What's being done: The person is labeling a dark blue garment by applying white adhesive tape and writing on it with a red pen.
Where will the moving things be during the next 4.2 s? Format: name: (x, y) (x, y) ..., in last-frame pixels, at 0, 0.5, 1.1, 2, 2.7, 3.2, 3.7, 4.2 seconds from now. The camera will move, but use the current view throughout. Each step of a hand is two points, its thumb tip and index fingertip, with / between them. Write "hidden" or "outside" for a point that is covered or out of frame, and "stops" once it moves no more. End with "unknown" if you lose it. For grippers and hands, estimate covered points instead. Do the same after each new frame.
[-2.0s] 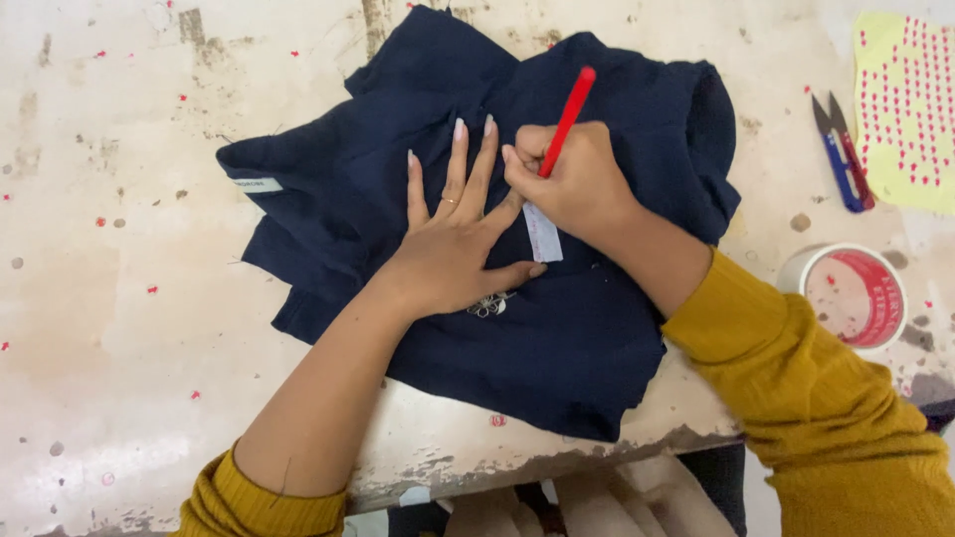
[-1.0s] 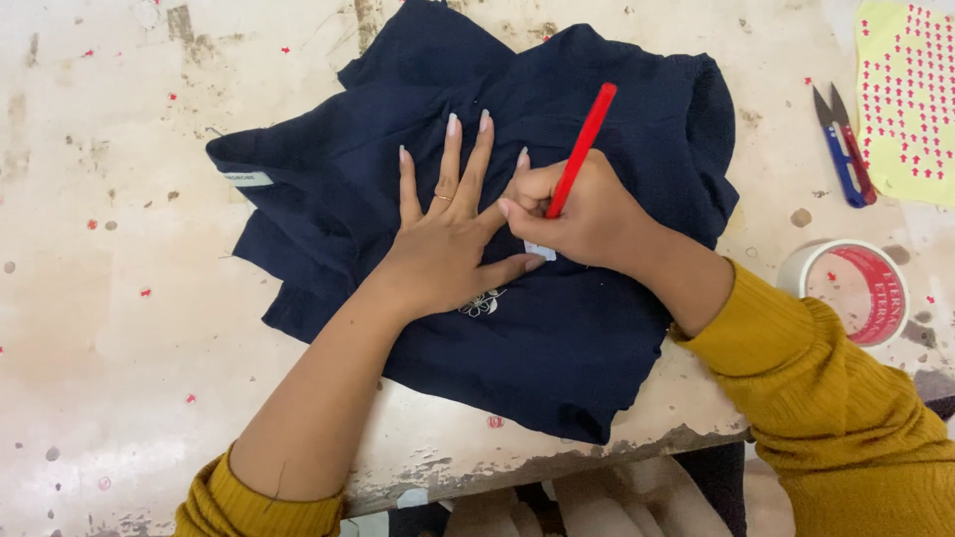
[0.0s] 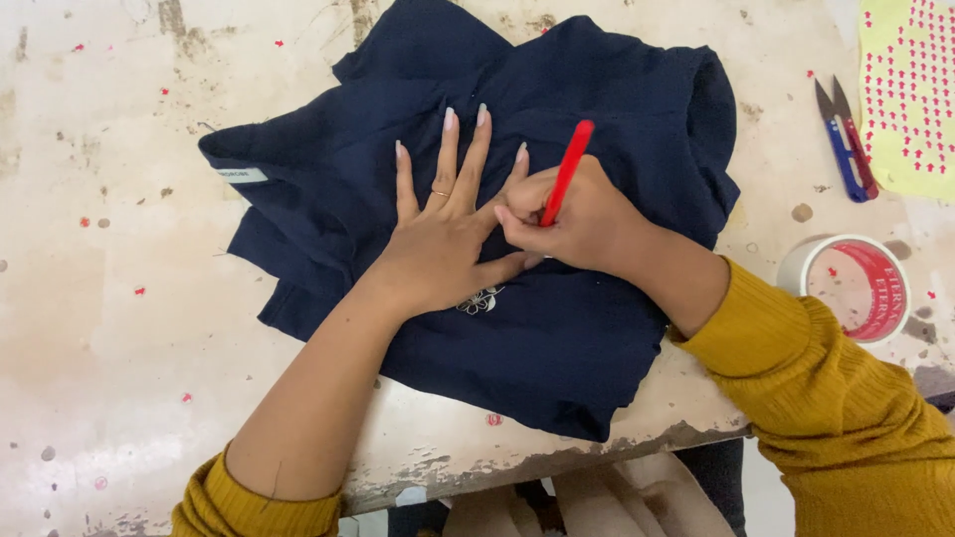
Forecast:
red pen: (564, 179) (561, 183) (564, 192) (573, 178) (597, 164) (618, 137) (588, 177) (590, 179)
left hand: (536, 262)/(530, 151) (538, 260)/(531, 152) (538, 260)/(529, 152) (541, 271)/(529, 149) (541, 270)/(532, 151) (539, 255)/(542, 189) (540, 260)/(546, 169) (539, 261)/(546, 167)
right hand: (499, 214)/(553, 230) (499, 205)/(550, 227) (498, 196)/(549, 222) (494, 225)/(552, 240) (508, 204)/(565, 226) (518, 180)/(568, 211) (510, 214)/(563, 236) (510, 219)/(561, 242)

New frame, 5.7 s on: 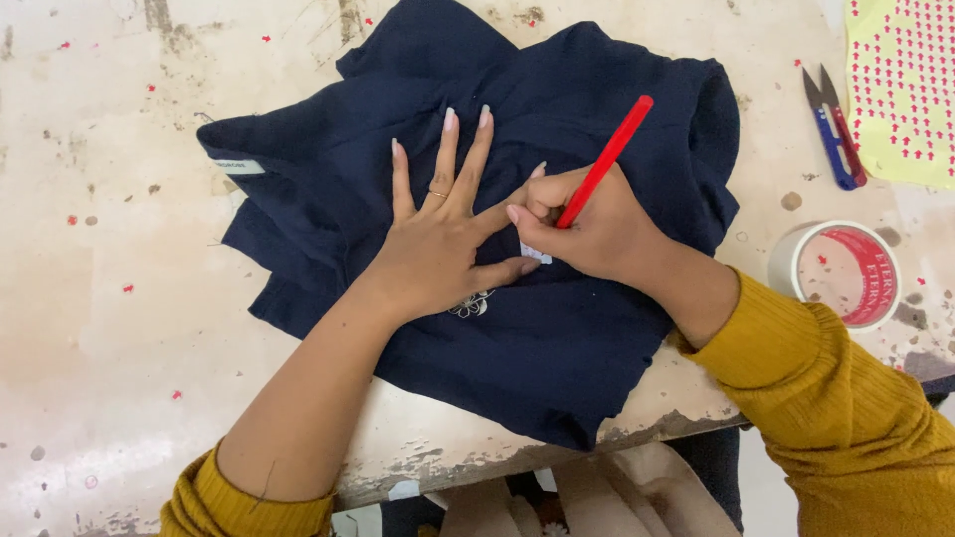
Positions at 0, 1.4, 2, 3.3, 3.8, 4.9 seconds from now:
red pen: (600, 167) (578, 209) (578, 198) (574, 209) (596, 178) (579, 160)
left hand: (536, 264)/(545, 174) (531, 267)/(545, 171) (534, 268)/(545, 171) (534, 267)/(542, 172) (532, 268)/(539, 186) (532, 267)/(521, 218)
right hand: (513, 211)/(568, 234) (501, 237)/(553, 259) (503, 231)/(557, 253) (506, 206)/(551, 239) (509, 199)/(565, 226) (505, 192)/(560, 215)

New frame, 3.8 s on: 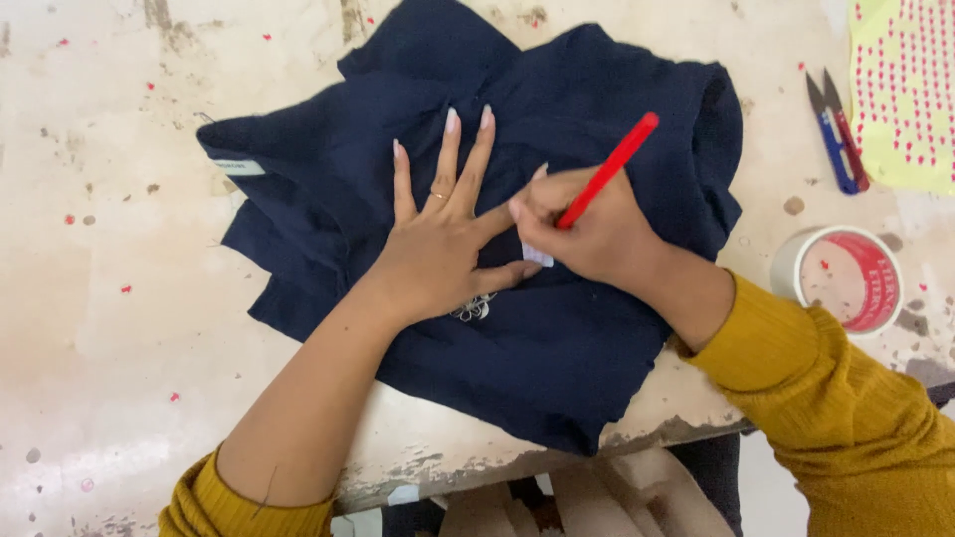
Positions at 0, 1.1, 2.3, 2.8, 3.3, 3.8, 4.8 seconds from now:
red pen: (601, 178) (584, 159) (596, 142) (593, 148) (589, 131) (612, 106) (582, 126)
left hand: (535, 267)/(543, 185) (535, 267)/(523, 217) (535, 267)/(543, 189) (535, 268)/(545, 187) (536, 268)/(542, 189) (537, 268)/(547, 174) (537, 269)/(539, 179)
right hand: (513, 198)/(569, 226) (509, 191)/(564, 215) (514, 168)/(567, 201) (516, 164)/(562, 199) (511, 170)/(567, 195) (516, 148)/(565, 186) (509, 153)/(562, 183)

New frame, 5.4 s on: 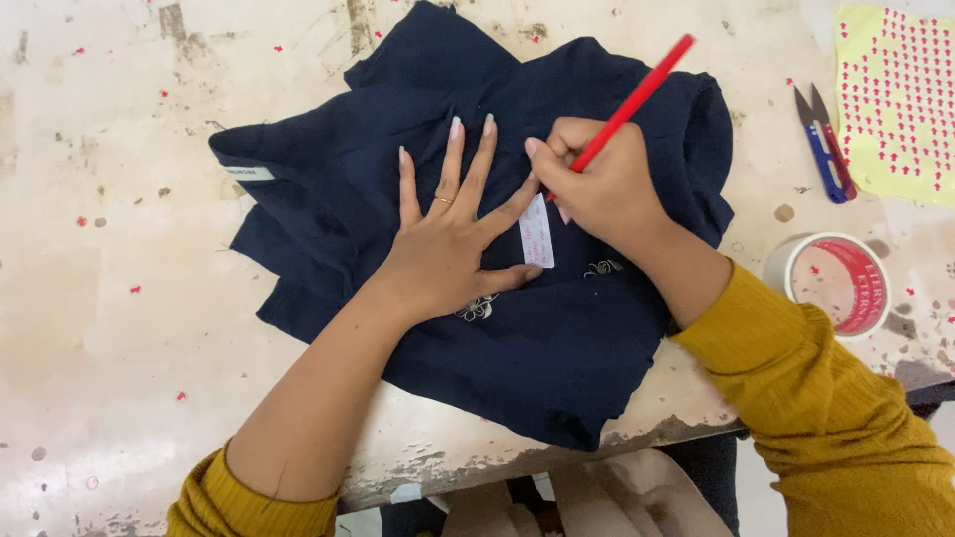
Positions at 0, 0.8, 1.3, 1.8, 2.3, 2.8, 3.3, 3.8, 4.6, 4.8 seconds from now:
red pen: (619, 118) (585, 196) (599, 199) (593, 196) (823, 167) (623, 242) (587, 254) (610, 258) (902, 273) (891, 269)
left hand: (537, 273)/(545, 172) (537, 275)/(542, 167) (536, 274)/(541, 168) (538, 271)/(543, 170) (537, 266)/(551, 159) (645, 361)/(584, 276) (631, 365)/(580, 298) (627, 362)/(585, 285) (663, 405)/(639, 292) (652, 392)/(637, 294)
right hand: (526, 151)/(562, 191) (512, 222)/(561, 249) (516, 211)/(559, 242) (517, 199)/(566, 232) (764, 76)/(714, 93) (560, 204)/(543, 190) (546, 223)/(537, 194) (556, 218)/(544, 189) (881, 290)/(905, 336) (884, 335)/(900, 299)

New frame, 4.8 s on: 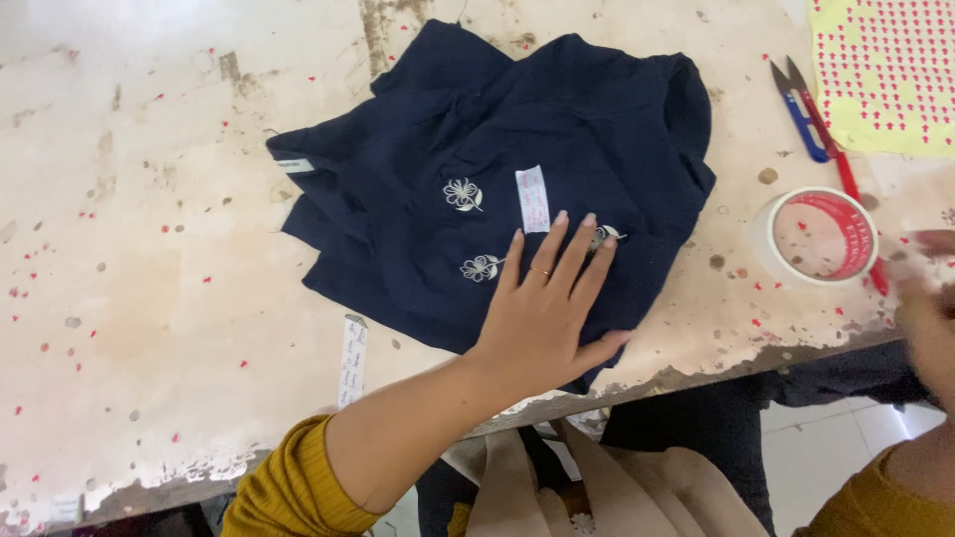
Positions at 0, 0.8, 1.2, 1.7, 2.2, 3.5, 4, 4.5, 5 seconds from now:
roll of white tape: (818, 237) (632, 282) (608, 263) (603, 269) (636, 317) (607, 290) (663, 392) (716, 277) (791, 208)
strip of white tape: hidden hidden hidden hidden hidden (701, 354) (789, 221) (815, 361) (617, 216)
left hand: (630, 329)/(611, 244) (603, 344)/(638, 312) (589, 286)/(610, 233) (609, 286)/(621, 241) (659, 393)/(634, 394) (645, 356)/(629, 353) (664, 449)/(644, 449) (680, 380)/(690, 323) (618, 307)/(579, 233)
right hand: (872, 277)/(884, 241) (695, 277)/(652, 269) (680, 306)/(681, 263) (645, 329)/(644, 314) (703, 331)/(709, 342) (666, 296)/(673, 317) (731, 220)/(736, 237) (732, 337)/(737, 339) (611, 217)/(586, 210)

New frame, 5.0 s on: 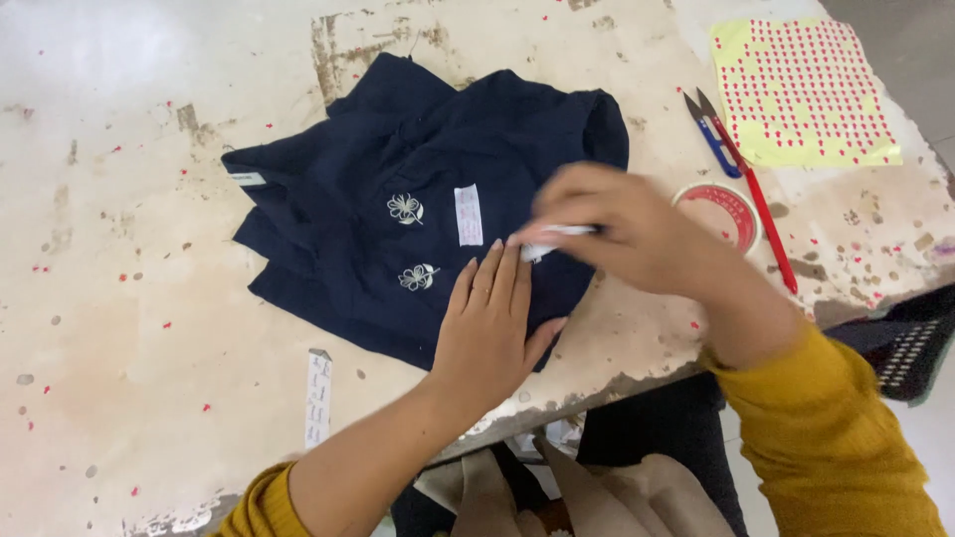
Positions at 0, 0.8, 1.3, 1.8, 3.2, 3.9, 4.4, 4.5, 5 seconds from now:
red pen: (762, 215) (762, 215) (762, 215) (762, 215) (543, 168) (535, 175) (515, 188) (515, 183) (514, 191)
strip of white tape: (549, 240) (490, 212) (495, 220) (491, 222) (491, 222) (491, 222) hidden hidden hidden
left hand: (566, 323)/(526, 257) (560, 314)/(518, 249) (560, 322)/(523, 253) (493, 217)/(502, 196) (499, 251)/(492, 222) (483, 244)/(491, 227) (477, 247)/(489, 238) stops
right hand: (546, 241)/(524, 236) (480, 224)/(508, 182) (481, 199)/(520, 160) (577, 129)/(578, 115) (472, 194)/(479, 194) (467, 199)/(497, 219) (458, 216)/(492, 232) stops

